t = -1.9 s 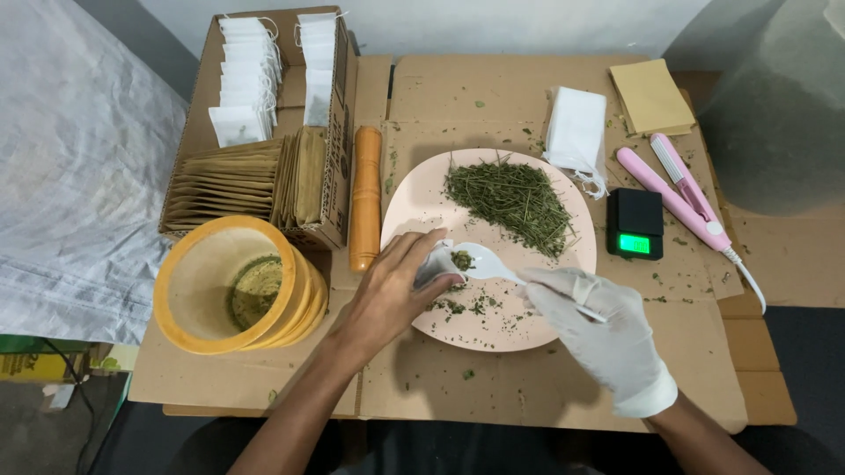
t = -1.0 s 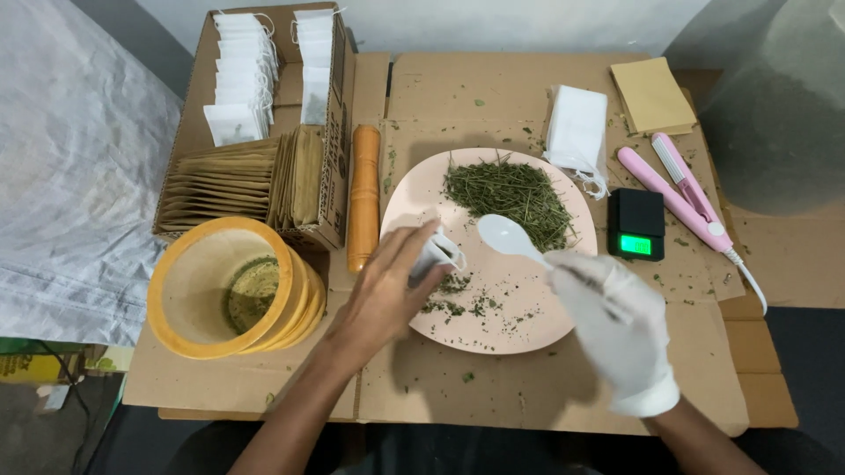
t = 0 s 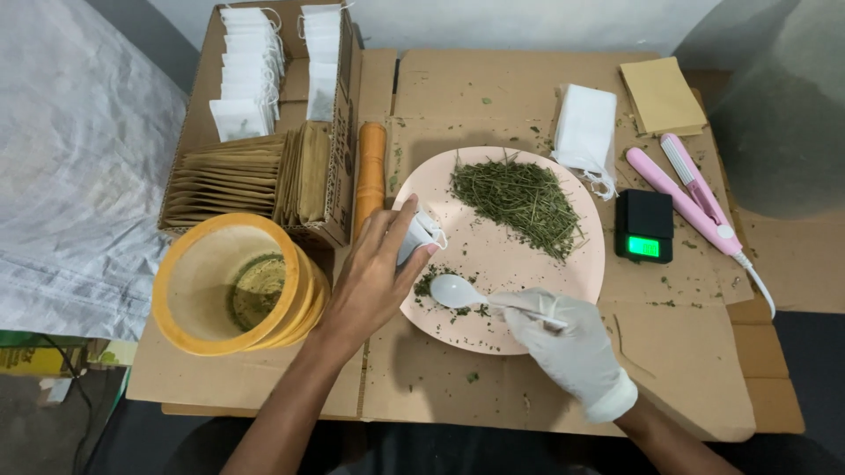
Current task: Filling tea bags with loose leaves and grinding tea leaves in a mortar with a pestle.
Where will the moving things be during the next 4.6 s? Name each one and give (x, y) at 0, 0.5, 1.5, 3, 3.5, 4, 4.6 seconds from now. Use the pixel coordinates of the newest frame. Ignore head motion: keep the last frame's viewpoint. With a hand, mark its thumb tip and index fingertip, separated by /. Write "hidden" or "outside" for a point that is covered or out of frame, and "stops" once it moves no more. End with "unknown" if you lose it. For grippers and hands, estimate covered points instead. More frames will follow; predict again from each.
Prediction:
white plastic spoon: (488, 301) (536, 263) (478, 262) (496, 218) (512, 264) (503, 269) (462, 293)
white drawstring tea bag: (421, 235) (415, 234) (415, 232) (423, 239) (434, 242) (444, 247) (411, 224)
left hand: (428, 249)/(415, 201) (426, 253)/(413, 203) (424, 250)/(413, 203) (440, 255)/(430, 208) (447, 257)/(438, 208) (457, 270)/(453, 225) (419, 231)/(418, 191)
right hand: (504, 314)/(492, 301) (554, 276)/(540, 260) (506, 235)/(485, 245) (523, 210)/(505, 204) (527, 268)/(515, 252) (514, 276)/(505, 257) (478, 306)/(460, 286)

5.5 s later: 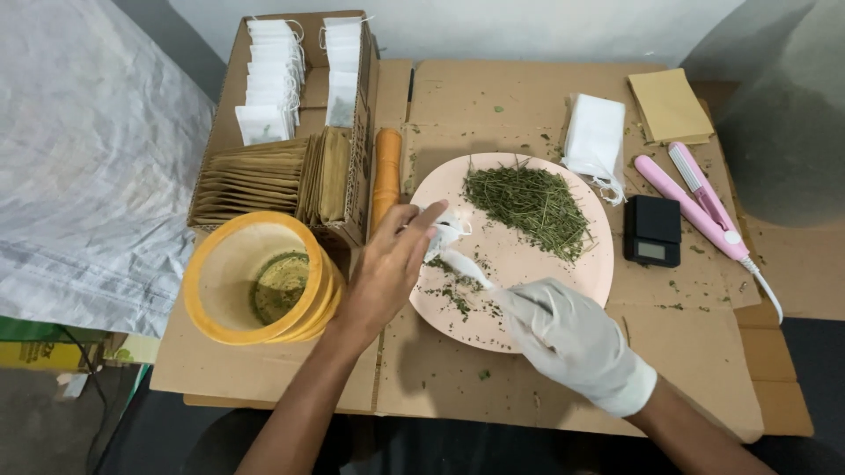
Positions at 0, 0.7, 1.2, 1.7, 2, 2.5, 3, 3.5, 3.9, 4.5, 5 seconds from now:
white plastic spoon: (485, 282) (480, 274) (478, 280) (468, 272) (470, 269) (460, 282) (496, 279) (498, 293) (548, 237) (497, 250) (557, 233)
white drawstring tea bag: (442, 235) (447, 234) (449, 231) (424, 225) (414, 220) (417, 217) (426, 225) (429, 227) (444, 241) (450, 245) (431, 231)
left hand: (428, 234)/(443, 205) (426, 238)/(445, 204) (429, 235)/(446, 207) (446, 243)/(423, 194) (427, 230)/(411, 187) (425, 232)/(408, 176) (430, 239)/(427, 185) (433, 245)/(427, 191) (448, 261)/(446, 211) (459, 265)/(454, 219) (438, 245)/(431, 202)
right hand: (511, 318)/(496, 289) (527, 301)/(488, 286) (484, 296)/(477, 311) (490, 309)/(467, 281) (496, 307)/(469, 280) (506, 318)/(464, 290) (526, 291)/(507, 285) (510, 293)/(499, 288) (570, 247)/(565, 233) (503, 267)/(488, 265) (566, 241)/(559, 229)

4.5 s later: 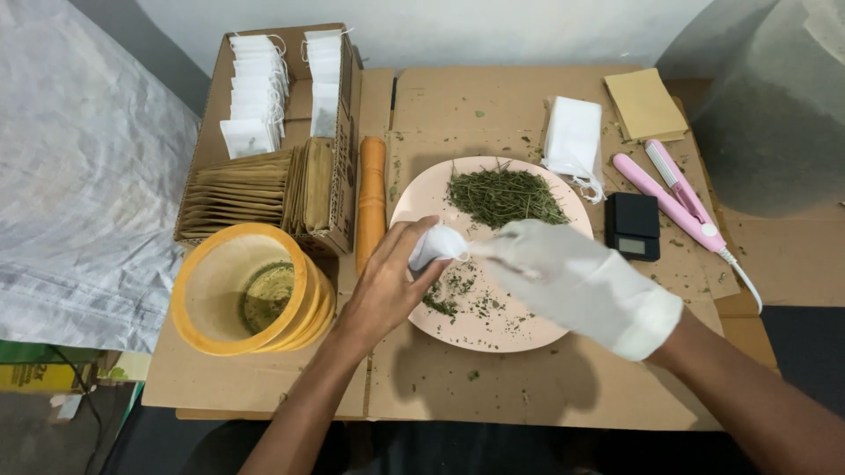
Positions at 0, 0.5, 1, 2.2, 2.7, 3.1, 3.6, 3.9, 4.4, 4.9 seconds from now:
white plastic spoon: (478, 249) (536, 231) (482, 271) (490, 282) (491, 269) (528, 275) (495, 322) (469, 314) (509, 260) (493, 256)
white drawstring tea bag: (434, 247) (416, 234) (413, 233) (418, 234) (419, 237) (419, 236) (420, 235) (419, 235) (420, 235) (442, 245)
left hand: (445, 266)/(437, 222) (423, 248)/(414, 206) (422, 247)/(409, 205) (421, 249)/(413, 208) (422, 250)/(416, 208) (424, 249)/(417, 208) (421, 249)/(415, 207) (421, 249)/(413, 204) (429, 252)/(417, 210) (439, 263)/(439, 220)
right hand: (483, 266)/(471, 265) (545, 238)/(538, 226) (487, 264)/(484, 263) (521, 306)/(488, 291) (506, 274)/(496, 261) (546, 283)/(538, 270) (504, 342)/(501, 321) (474, 333)/(474, 313) (521, 265)/(520, 256) (494, 260)/(484, 246)

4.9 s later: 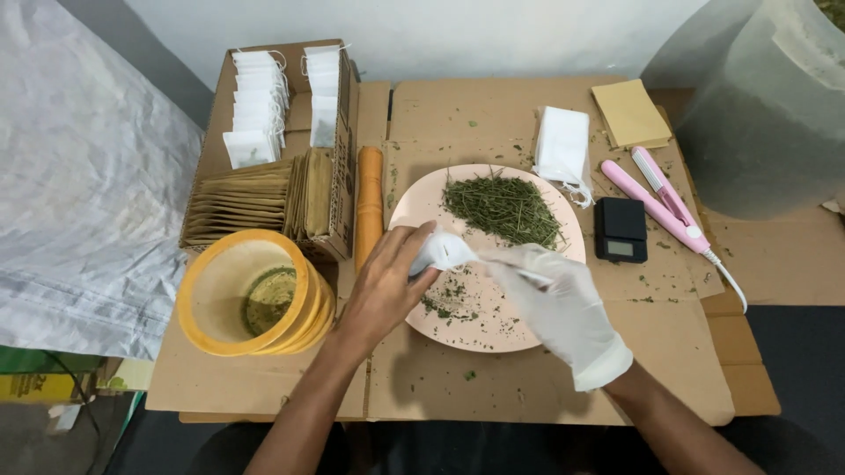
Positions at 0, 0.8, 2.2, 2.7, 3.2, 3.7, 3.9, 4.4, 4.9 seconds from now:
white plastic spoon: (486, 261) (509, 292) hidden hidden hidden hidden hidden (522, 292) (522, 292)
white drawstring tea bag: (437, 252) (421, 234) (503, 274) (512, 283) (492, 267) (489, 268) (491, 270) (468, 257) (482, 258)
left hand: (435, 269)/(434, 228) (425, 248)/(411, 207) (494, 273)/(485, 269) (496, 281)/(491, 273) (474, 263)/(479, 259) (478, 262)/(475, 263) (483, 269)/(481, 268) (447, 261)/(456, 259) (457, 262)/(464, 260)
right hand: (487, 265)/(477, 252) (519, 306)/(508, 293) (500, 289)/(507, 268) (481, 289)/(480, 262) (498, 299)/(491, 280) (500, 306)/(501, 289) (500, 295)/(503, 289) (623, 264)/(637, 241) (599, 257)/(610, 233)

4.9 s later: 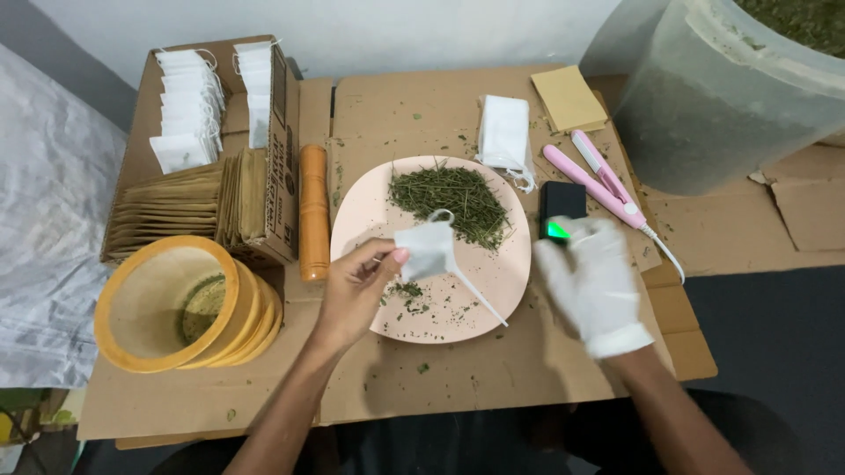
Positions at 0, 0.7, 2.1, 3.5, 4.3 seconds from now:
white drawstring tea bag: (425, 251) (457, 266) (436, 287) (443, 298) (458, 303)
left hand: (400, 256)/(408, 254) (415, 257)/(420, 241) (424, 269)/(427, 266) (433, 279)/(433, 278) (435, 287)/(442, 283)
right hand: (544, 244)/(552, 219) (449, 280)/(457, 261) (449, 317)/(450, 302) (449, 316)/(447, 299) (457, 291)/(460, 278)

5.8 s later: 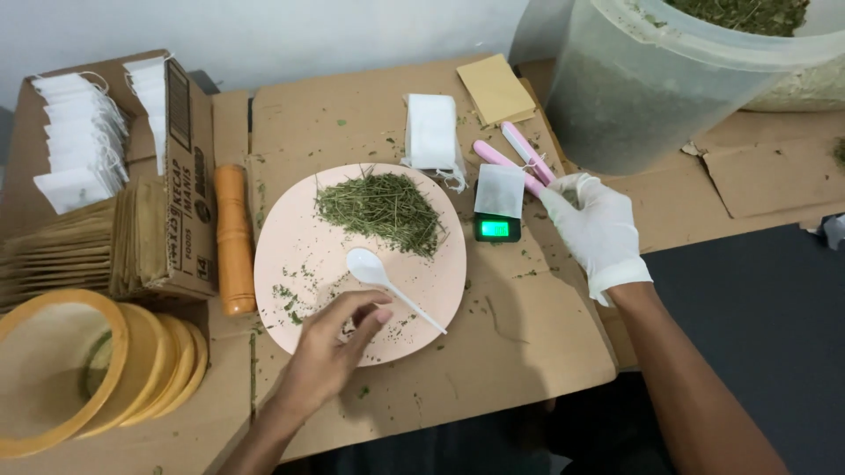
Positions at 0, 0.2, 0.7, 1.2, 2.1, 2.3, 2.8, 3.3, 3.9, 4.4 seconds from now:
white drawstring tea bag: (499, 191) (499, 191) (498, 190) (512, 188) (144, 174) (65, 132) (94, 182) (124, 187) (140, 189) (131, 191)
left hand: (386, 326)/(390, 303) (390, 330)/(393, 308) (381, 324)/(384, 306) (376, 318)/(381, 303) (143, 166)/(131, 146) (67, 115)/(58, 116) (84, 190)/(63, 146) (75, 208)/(76, 112) (95, 209)/(88, 127) (109, 208)/(79, 119)
right hand: (535, 188)/(547, 202) (541, 193)/(544, 200) (514, 175)/(525, 192) (526, 175)/(527, 164) (142, 178)/(142, 145) (62, 125)/(70, 126) (104, 178)/(109, 176) (127, 209)/(138, 181) (144, 194)/(152, 173) (127, 202)/(137, 177)

